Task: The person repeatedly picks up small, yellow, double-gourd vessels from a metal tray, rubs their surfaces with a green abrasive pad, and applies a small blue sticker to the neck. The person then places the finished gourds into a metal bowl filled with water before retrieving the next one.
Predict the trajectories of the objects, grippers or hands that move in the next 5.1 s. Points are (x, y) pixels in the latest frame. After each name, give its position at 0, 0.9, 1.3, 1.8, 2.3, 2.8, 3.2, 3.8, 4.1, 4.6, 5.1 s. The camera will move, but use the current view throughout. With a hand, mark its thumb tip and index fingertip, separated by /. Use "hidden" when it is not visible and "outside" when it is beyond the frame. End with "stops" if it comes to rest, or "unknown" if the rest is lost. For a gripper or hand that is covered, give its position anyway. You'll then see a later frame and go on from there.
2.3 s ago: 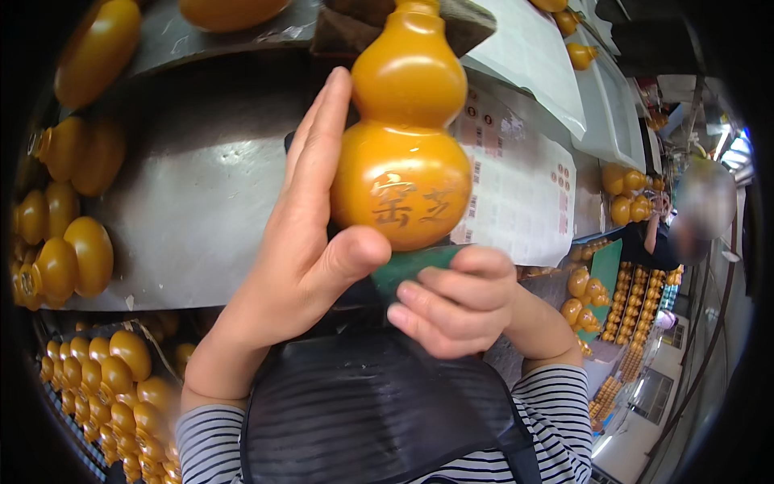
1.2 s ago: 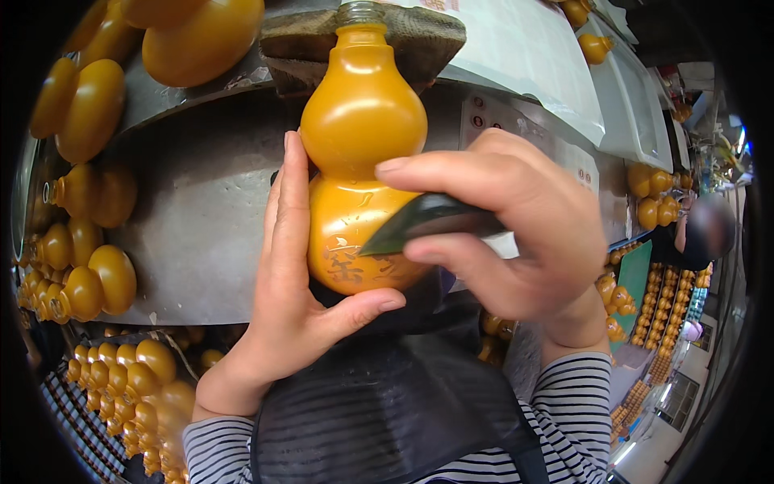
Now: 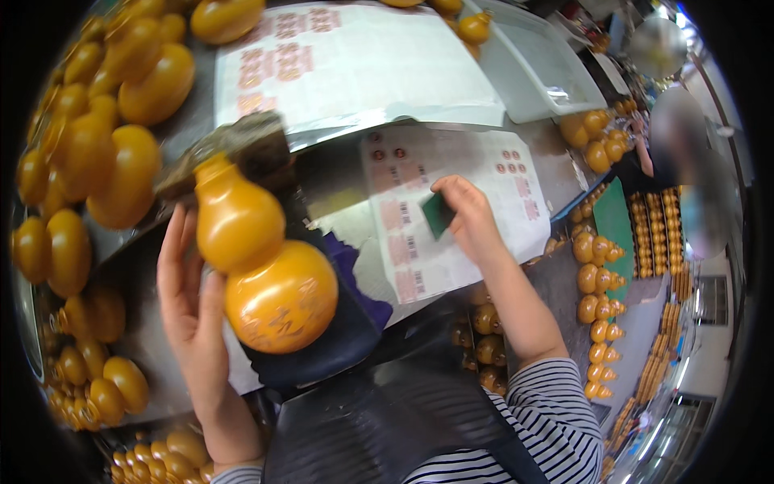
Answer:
yellow gourd bottle with Chinese characters: (259, 261) (228, 256) (226, 259) (271, 247) (260, 261) (250, 257) stops
green scraper pad: (438, 214) hidden hidden (463, 300) (419, 294) (328, 276) (324, 274) (321, 263) (325, 266) (331, 254) (330, 263)
round blue sticker: hidden (461, 278) (453, 274) (418, 244) (252, 235) (244, 233) (242, 238) (243, 237) stops
left hand: (217, 269)/(182, 212) (169, 291)/(162, 249) (164, 277)/(166, 237) (229, 240)/(229, 195) (241, 263)/(231, 206) (239, 238)/(208, 198) (234, 238)/(206, 198) (235, 235)/(212, 207) (246, 238)/(212, 203) (211, 235)/(217, 213) (247, 238)/(213, 204)
right hand: (447, 182)/(435, 191) (466, 287)/(474, 271) (462, 279)/(461, 274) (442, 255)/(421, 249) (346, 286)/(265, 233) (246, 235)/(280, 222) (243, 234)/(278, 221) (236, 221)/(277, 217) (242, 225)/(281, 220) (243, 203)/(282, 209) (243, 227)/(281, 216)

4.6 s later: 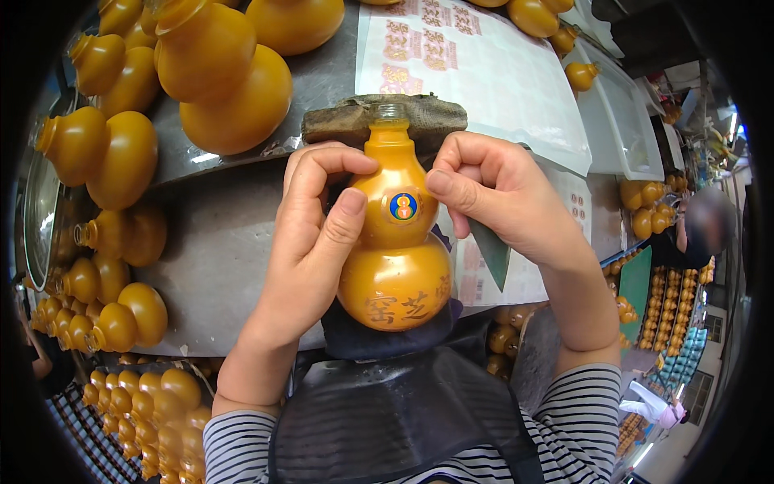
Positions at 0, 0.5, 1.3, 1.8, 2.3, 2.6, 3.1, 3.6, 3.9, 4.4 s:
yellow gourd bottle with Chinese characters: (394, 232) (395, 229) (395, 235) (395, 227) (393, 226) (394, 231) (394, 225) (385, 248) (419, 359) (589, 392)
green scraper pad: (491, 252) (479, 258) (401, 166) (443, 192) (461, 181) (406, 150) (466, 245) (494, 134) (582, 336) (590, 398)
round blue sticker: (403, 207) (399, 202) (403, 206) (399, 201) (395, 197) (401, 201) (406, 230) (406, 230) hidden hidden
left hand: (364, 194)/(366, 172) (400, 210)/(367, 162) (413, 215)/(361, 155) (389, 162)/(359, 142) (365, 169)/(354, 144) (405, 210)/(363, 154) (383, 160)/(356, 147) (343, 199)/(345, 160) (327, 277)/(332, 225) (576, 231)/(557, 227)
right hand: (422, 177)/(446, 196) (404, 198)/(439, 200) (393, 165)/(364, 130) (440, 162)/(439, 117) (448, 163)/(460, 125) (388, 160)/(386, 123) (466, 253)/(470, 240) (512, 104)/(506, 100) (384, 357)/(424, 324) (609, 389)/(603, 391)

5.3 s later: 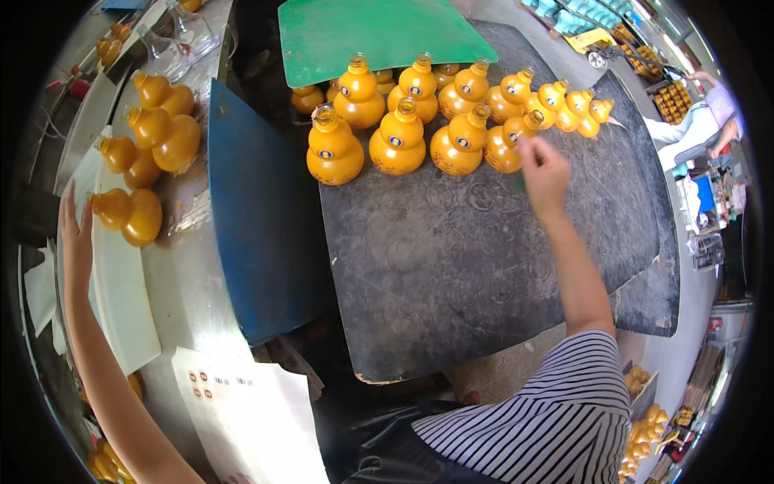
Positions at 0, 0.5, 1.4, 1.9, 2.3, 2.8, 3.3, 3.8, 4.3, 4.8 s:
green scraper pad: (520, 183) (396, 337) outside hidden hidden hidden hidden hidden hidden hidden
yellow gourd bottle: (129, 214) (122, 314) hidden outside outside outside outside outside outside outside
left hand: (86, 207)/(76, 183) (91, 349)/(82, 339) unknown
right hand: (521, 142)/(522, 152) (346, 314)/(331, 289) outside outside outside (203, 480)/(211, 475) outside (203, 477)/(213, 474) (213, 483)/(225, 477) outside/(214, 480)

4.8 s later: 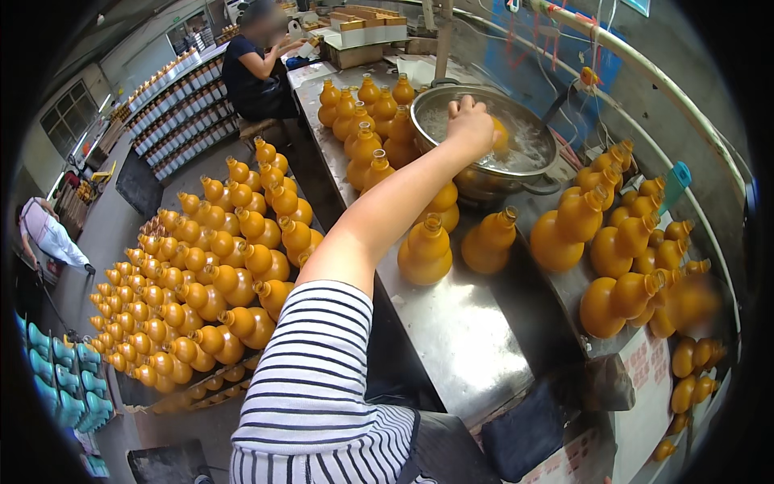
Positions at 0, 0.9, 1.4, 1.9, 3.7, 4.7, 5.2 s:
green scraper pad: hidden hidden outside outside hidden (598, 469) (597, 428)
yellow gourd bottle: (493, 133) (469, 137) (438, 75) hidden (578, 417) stops
barcode label decal: hidden hidden hidden (558, 483) (554, 442) stops
left hand: (498, 139)/(481, 127) (446, 106)/(431, 101) (454, 54)/(449, 50) unknown
right hand: (604, 481)/(595, 482) outside outside outside (537, 456)/(568, 443) (626, 453)/(615, 441) (585, 430)/(611, 410)

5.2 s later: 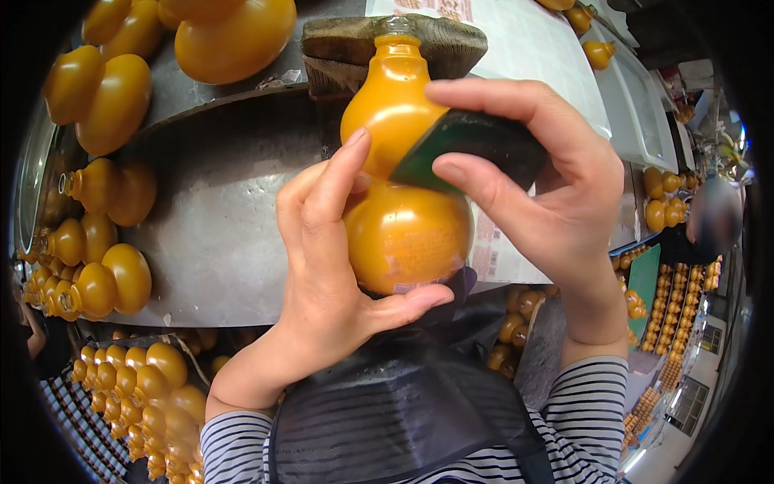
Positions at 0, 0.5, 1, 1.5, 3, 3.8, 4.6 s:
green scraper pad: (466, 151) (439, 294) (500, 250) (515, 224) (502, 253) (494, 245) (549, 232)
yellow gourd bottle: (403, 172) (399, 184) (402, 174) (403, 173) (408, 180) (396, 176) (364, 183)
left hand: (445, 301)/(356, 139) (373, 322)/(371, 177) (426, 287)/(364, 188) (413, 263)/(369, 190) (332, 257)/(362, 184) (237, 240)/(354, 187) (321, 229)/(296, 161)
right hand: (448, 177)/(443, 100) (435, 332)/(424, 340) (488, 248)/(523, 194) (510, 215)/(540, 152) (471, 257)/(503, 252) (473, 234)/(495, 225) (565, 209)/(554, 213)

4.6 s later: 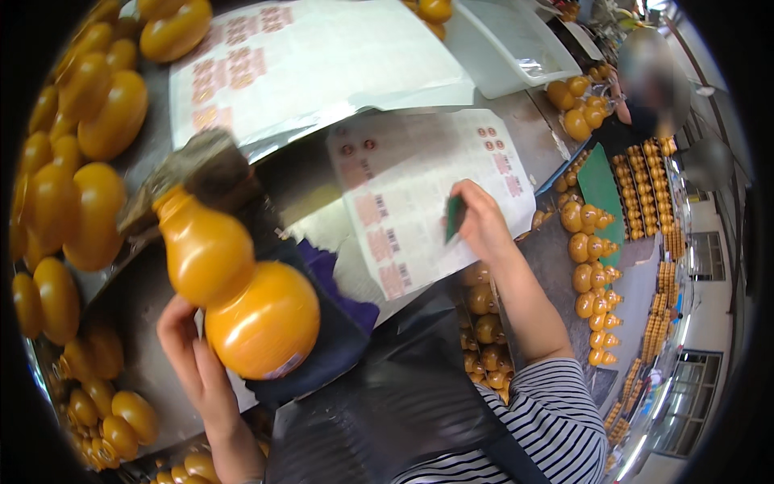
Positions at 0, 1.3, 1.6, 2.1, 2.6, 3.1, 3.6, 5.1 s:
green scraper pad: (455, 217) (486, 291) (460, 271) (424, 277) (373, 285) (302, 295) (307, 291) (335, 107)
yellow gourd bottle: (237, 286) (231, 278) (244, 282) (251, 276) (220, 290) (224, 284) (228, 285) (236, 283)
round blue sticker: hidden (458, 263) (401, 209) (323, 230) (220, 262) (223, 265) (224, 263) (229, 254)
left hand: (221, 340)/(183, 294) (268, 350)/(243, 305) (288, 351)/(248, 311) (295, 352)/(266, 312) (196, 284)/(164, 231) (214, 267)/(175, 223) (212, 261)/(179, 223) (246, 260)/(182, 221)
right hand: (461, 186)/(452, 195) (462, 263)/(457, 258) (420, 218)/(395, 214) (354, 232)/(308, 201) (278, 244)/(217, 233) (221, 259)/(249, 239) (218, 255)/(252, 239) (300, 78)/(294, 77)

